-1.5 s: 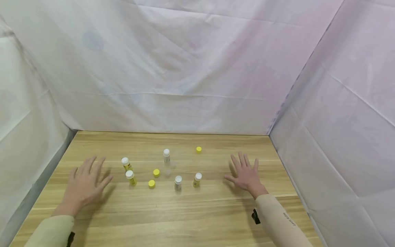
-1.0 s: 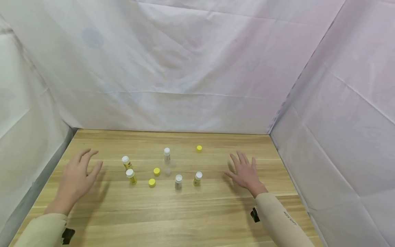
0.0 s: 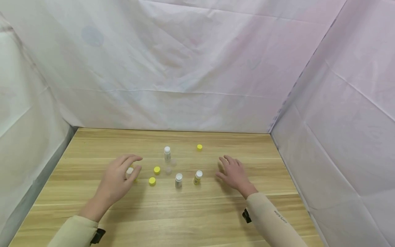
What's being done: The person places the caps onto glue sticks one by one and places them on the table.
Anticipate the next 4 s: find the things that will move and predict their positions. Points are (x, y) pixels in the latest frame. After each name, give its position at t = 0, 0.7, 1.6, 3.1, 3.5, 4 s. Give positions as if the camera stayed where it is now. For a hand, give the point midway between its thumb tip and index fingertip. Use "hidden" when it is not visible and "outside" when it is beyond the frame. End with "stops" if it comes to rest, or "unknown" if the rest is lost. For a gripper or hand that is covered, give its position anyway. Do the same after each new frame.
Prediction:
yellow glue stick: (198, 177) (198, 177) (198, 177) (206, 179) (206, 169) (189, 154)
left hand: (139, 164) (175, 183) (193, 188) (208, 183) (209, 172) (192, 159)
right hand: (218, 166) (215, 169) (214, 170) (215, 171) (215, 171) (210, 165)

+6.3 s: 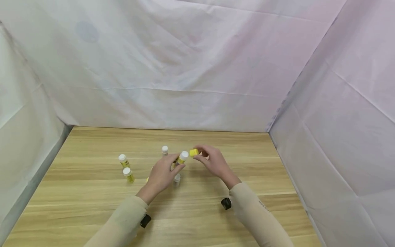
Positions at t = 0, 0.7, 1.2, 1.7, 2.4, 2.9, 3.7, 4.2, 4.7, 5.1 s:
right hand: (193, 154) (193, 153) (193, 153) (192, 155) (193, 159) stops

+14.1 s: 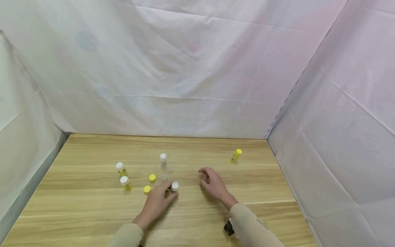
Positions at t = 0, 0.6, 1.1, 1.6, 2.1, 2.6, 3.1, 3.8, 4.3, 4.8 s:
white glue stick: (175, 188) (167, 181) (153, 171) (146, 168) (140, 166) (137, 165) (139, 165) (160, 176) (173, 176) (178, 177)
yellow cap: (147, 189) (147, 189) (147, 189) (147, 189) (147, 189) (147, 191) (156, 193) (181, 181) (191, 173) (191, 172)
left hand: (177, 192) (170, 184) (155, 173) (148, 169) (142, 168) (139, 167) (141, 168) (163, 178) (175, 180) (179, 181)
right hand: (200, 177) (189, 181) (171, 189) (152, 193) (145, 192) (143, 193) (153, 195) (180, 184) (190, 175) (190, 174)

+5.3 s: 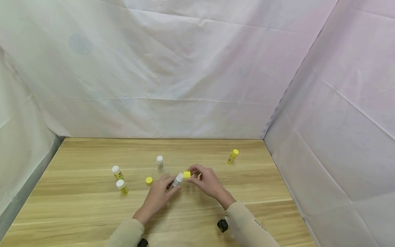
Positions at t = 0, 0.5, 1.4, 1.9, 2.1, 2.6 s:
right hand: (187, 177) (186, 179) (184, 177) (181, 181) stops

